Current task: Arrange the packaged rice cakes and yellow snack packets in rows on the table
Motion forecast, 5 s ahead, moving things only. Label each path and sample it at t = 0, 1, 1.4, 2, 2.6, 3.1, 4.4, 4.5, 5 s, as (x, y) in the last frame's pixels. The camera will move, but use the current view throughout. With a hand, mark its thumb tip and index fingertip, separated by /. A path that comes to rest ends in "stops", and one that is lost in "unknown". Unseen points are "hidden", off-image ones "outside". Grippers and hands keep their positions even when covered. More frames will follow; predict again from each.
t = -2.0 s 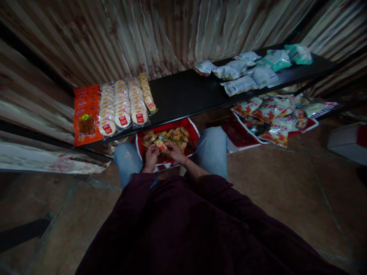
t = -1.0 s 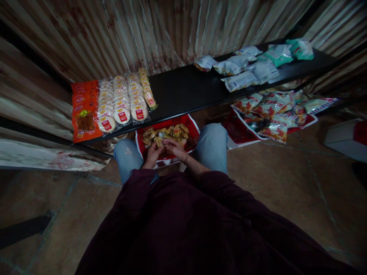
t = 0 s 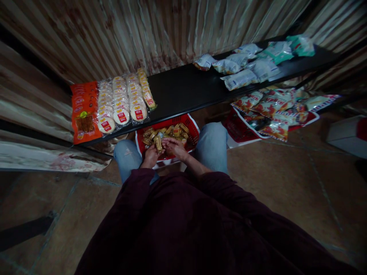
yellow snack packet: (158, 144) (167, 140) (165, 134) (155, 106) (152, 102) (151, 100) (151, 107) stops
left hand: (160, 149)/(160, 144) (165, 147)/(164, 142) (163, 142)/(164, 136) (154, 120)/(154, 109) (154, 118)/(152, 106) (154, 118)/(153, 105) (154, 120)/(152, 108) (157, 128)/(158, 118) (165, 144)/(166, 142)
right hand: (166, 143)/(164, 141) (163, 146)/(163, 147) (167, 139)/(166, 133) (158, 112)/(157, 107) (155, 106)/(155, 103) (156, 105)/(156, 101) (171, 101)/(165, 98) (173, 112)/(168, 112) (171, 141)/(170, 139)

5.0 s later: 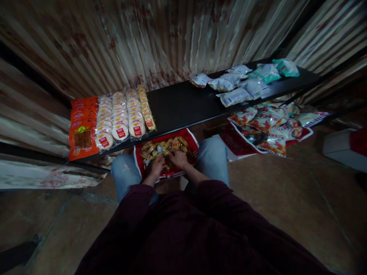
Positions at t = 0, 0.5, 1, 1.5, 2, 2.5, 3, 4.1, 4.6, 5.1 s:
yellow snack packet: (166, 153) (163, 159) (163, 158) (162, 156) (161, 159) (159, 162) (158, 160) (155, 161) (157, 158) (156, 158)
left hand: (164, 159)/(164, 156) (160, 158)/(157, 155) (161, 162)/(159, 157) (157, 159)/(154, 156) (157, 160)/(155, 156) (159, 160)/(155, 157) (157, 158)/(156, 157) (155, 157)/(156, 158) (153, 158)/(156, 157) (155, 158)/(153, 158)
right hand: (170, 155)/(169, 153) (165, 158)/(162, 154) (167, 156)/(168, 149) (166, 157)/(167, 154) (166, 158)/(166, 157) (163, 162)/(162, 160) (161, 162)/(161, 157) stops

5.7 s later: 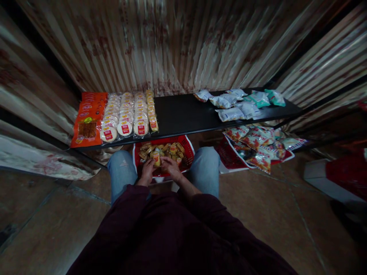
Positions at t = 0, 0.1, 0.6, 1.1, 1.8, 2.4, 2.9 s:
yellow snack packet: (157, 159) (156, 160) (158, 158) (159, 160) (159, 154) (160, 157) (161, 147)
right hand: (162, 161)/(161, 159) (161, 161)/(161, 159) (160, 160)/(161, 156) (161, 162)/(162, 158) (162, 159)/(162, 157) (165, 157)/(164, 156) (162, 153)/(162, 147)

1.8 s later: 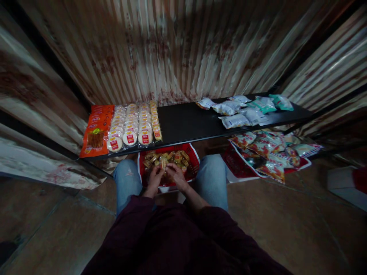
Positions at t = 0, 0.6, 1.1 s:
right hand: (166, 168)/(167, 166) (169, 166)/(168, 165) (166, 163)/(166, 156)

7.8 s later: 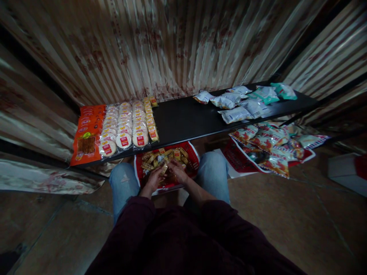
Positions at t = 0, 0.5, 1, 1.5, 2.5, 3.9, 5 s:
right hand: (168, 162)/(168, 162) (166, 170)/(168, 165) unknown

